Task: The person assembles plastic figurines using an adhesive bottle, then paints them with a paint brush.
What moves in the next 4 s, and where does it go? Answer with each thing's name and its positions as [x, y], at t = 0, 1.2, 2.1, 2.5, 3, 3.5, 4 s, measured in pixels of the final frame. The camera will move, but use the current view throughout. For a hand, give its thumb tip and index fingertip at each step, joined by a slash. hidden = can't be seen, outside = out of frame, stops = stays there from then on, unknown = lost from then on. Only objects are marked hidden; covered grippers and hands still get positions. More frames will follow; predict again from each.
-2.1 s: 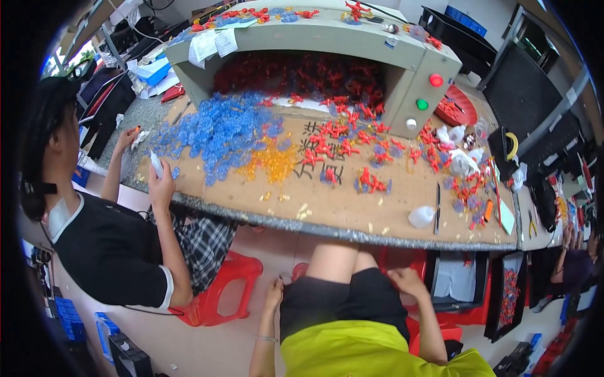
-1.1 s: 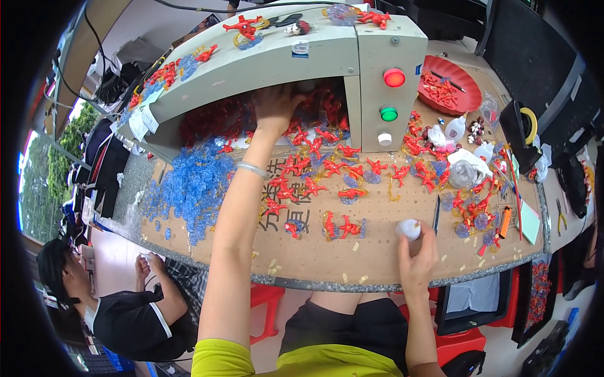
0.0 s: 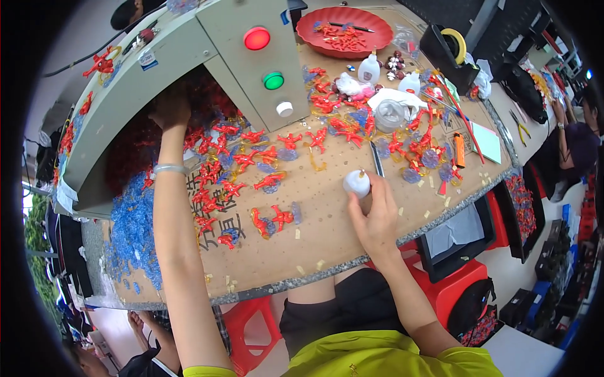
red figurine with blue base: hidden hidden [322, 302] [289, 273] [216, 303] [303, 301] [313, 300]
red figurine with blue base: hidden hidden [294, 295] [262, 261] [188, 172] hidden hidden
left hand: [184, 93]/[176, 77] [173, 125]/[163, 110] [314, 319]/[298, 298] [292, 287]/[262, 274] [201, 303]/[202, 287] [289, 301]/[300, 287] [298, 303]/[305, 287]
right hand: [358, 195]/[366, 174] [415, 222]/[412, 214] [332, 298]/[320, 279] [276, 278]/[277, 257] [204, 152]/[203, 171] [310, 295]/[301, 285] [325, 301]/[319, 291]

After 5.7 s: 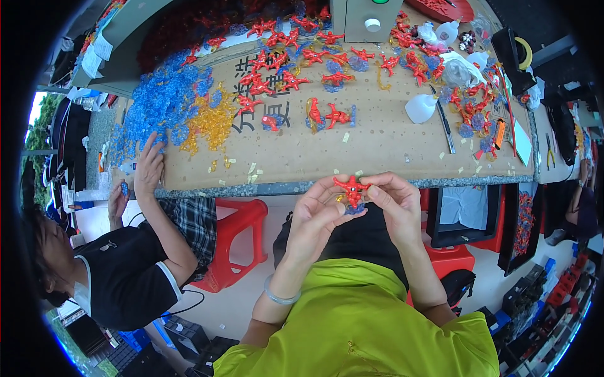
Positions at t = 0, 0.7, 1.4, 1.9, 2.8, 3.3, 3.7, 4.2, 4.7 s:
red figurine with blue base: [353, 193] [359, 191] [364, 189] [363, 189] [362, 206] [354, 201] [351, 201] stops
left hand: [340, 199]/[346, 178] [365, 212]/[350, 179] [373, 209]/[356, 176] [375, 210]/[355, 175] [352, 211]/[351, 191] [349, 203]/[345, 195] [349, 202]/[353, 189] [344, 208]/[349, 194] [343, 209]/[348, 192]
right hand: [371, 191]/[364, 182] [367, 191]/[362, 175] [378, 181]/[360, 179] [377, 179]/[356, 181] [368, 191]/[364, 189] [366, 215]/[364, 182] [368, 203]/[366, 176] [364, 195]/[363, 177] [366, 195]/[364, 180]

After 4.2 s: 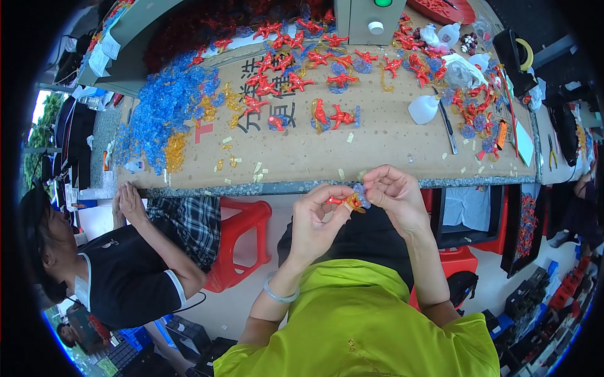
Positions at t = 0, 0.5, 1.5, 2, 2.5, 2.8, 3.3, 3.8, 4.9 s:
red figurine with blue base: [350, 201] [351, 202] [347, 200] [360, 209] [329, 218] [340, 214] [346, 207] [165, 115] [287, 221]
left hand: [347, 207]/[352, 193] [347, 208]/[352, 191] [342, 203]/[330, 185] [348, 217]/[342, 205] [312, 244]/[300, 241] [308, 277]/[297, 279] [309, 284]/[297, 285] [167, 130]/[115, 100] [280, 223]/[252, 181]
right hand: [367, 194]/[366, 177] [369, 194]/[367, 179] [360, 217]/[359, 182] [371, 222]/[373, 189] [347, 210]/[342, 180] [363, 151]/[363, 140] [365, 139]/[365, 130] [365, 165]/[364, 150] [378, 184]/[376, 173]

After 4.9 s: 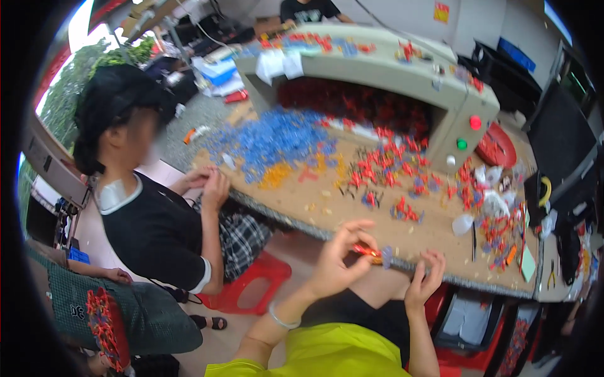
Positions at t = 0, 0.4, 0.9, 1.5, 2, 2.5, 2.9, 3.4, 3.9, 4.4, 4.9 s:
red figurine with blue base: [372, 254] [370, 289] [379, 292] [387, 281] [375, 282] [388, 277] [384, 270] [379, 269] [376, 273] [395, 285] [397, 286]
red-handled paint brush: [521, 241] [521, 241] [521, 241] [521, 241] [521, 241] [522, 244] [551, 254] [462, 281] [478, 288] [426, 283] [439, 291]
left hand: [364, 255]/[365, 219] [368, 292]/[373, 271] [377, 292]/[385, 277] [374, 277]/[384, 263] [370, 283]/[380, 265] [382, 274]/[389, 261] [380, 270]/[383, 257] [379, 280]/[378, 255] [383, 283]/[383, 261] [392, 282]/[400, 272] [391, 281]/[398, 275]
right hand: [418, 263]/[420, 255] [383, 292]/[379, 284] [388, 294]/[387, 288] [389, 290]/[391, 283] [396, 291]/[401, 279] [530, 225]/[533, 225] [561, 232]/[570, 218] [462, 291]/[461, 287] [454, 290]/[458, 282] [397, 296]/[413, 297] [415, 294]/[429, 298]

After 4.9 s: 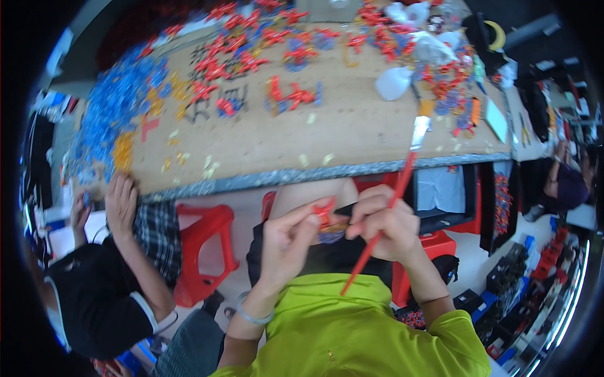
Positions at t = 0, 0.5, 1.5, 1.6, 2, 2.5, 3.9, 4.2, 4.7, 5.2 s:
red figurine with blue base: [327, 221] [312, 203] [303, 205] [304, 207] [309, 209] [311, 216] [284, 224] [279, 218] [281, 231] [316, 228]
red-handled paint brush: [394, 198] [492, 104] [483, 106] stops
left hand: [313, 215]/[323, 197] [303, 204]/[307, 182] [312, 216]/[301, 183] [310, 218]/[302, 187] [314, 220]/[307, 190] [318, 225]/[303, 195] [298, 232]/[290, 198] [291, 227]/[279, 199] [289, 239]/[279, 204] [321, 236]/[304, 206]
right hand: [358, 223]/[382, 227] [495, 94]/[484, 77] [322, 200]/[321, 196] [323, 202]/[321, 200] [324, 205]/[324, 202] [323, 205]/[322, 203] [297, 224]/[309, 217] [290, 224]/[296, 219] [283, 247]/[283, 233] [318, 221]/[321, 217]

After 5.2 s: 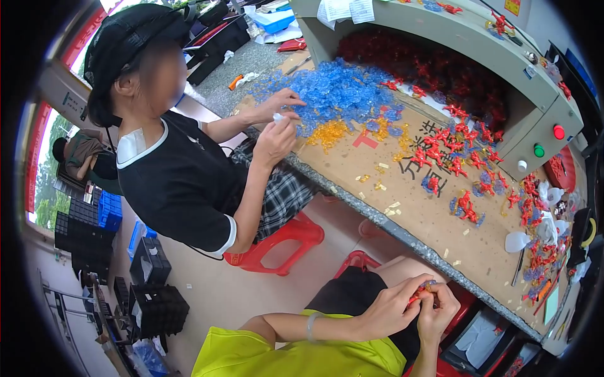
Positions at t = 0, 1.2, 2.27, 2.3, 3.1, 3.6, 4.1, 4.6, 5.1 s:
red figurine with blue base: [421, 293] [415, 289] [418, 284] [417, 283] [425, 270] [421, 269] [420, 269] [420, 268] [429, 264]
left hand: [419, 300]/[428, 275] [416, 297]/[427, 274] [415, 292]/[429, 266] [414, 290]/[429, 265] [422, 278]/[433, 255] [419, 277]/[430, 253] [419, 278]/[428, 254] [416, 279]/[427, 253] [420, 271]/[425, 242]
right hand: [425, 290]/[427, 289] [427, 286]/[427, 291] [429, 282]/[428, 283] [429, 281]/[428, 282] [436, 276]/[437, 273] [432, 278]/[436, 273] [431, 288]/[434, 277] [430, 293]/[432, 279] [450, 288]/[455, 279]

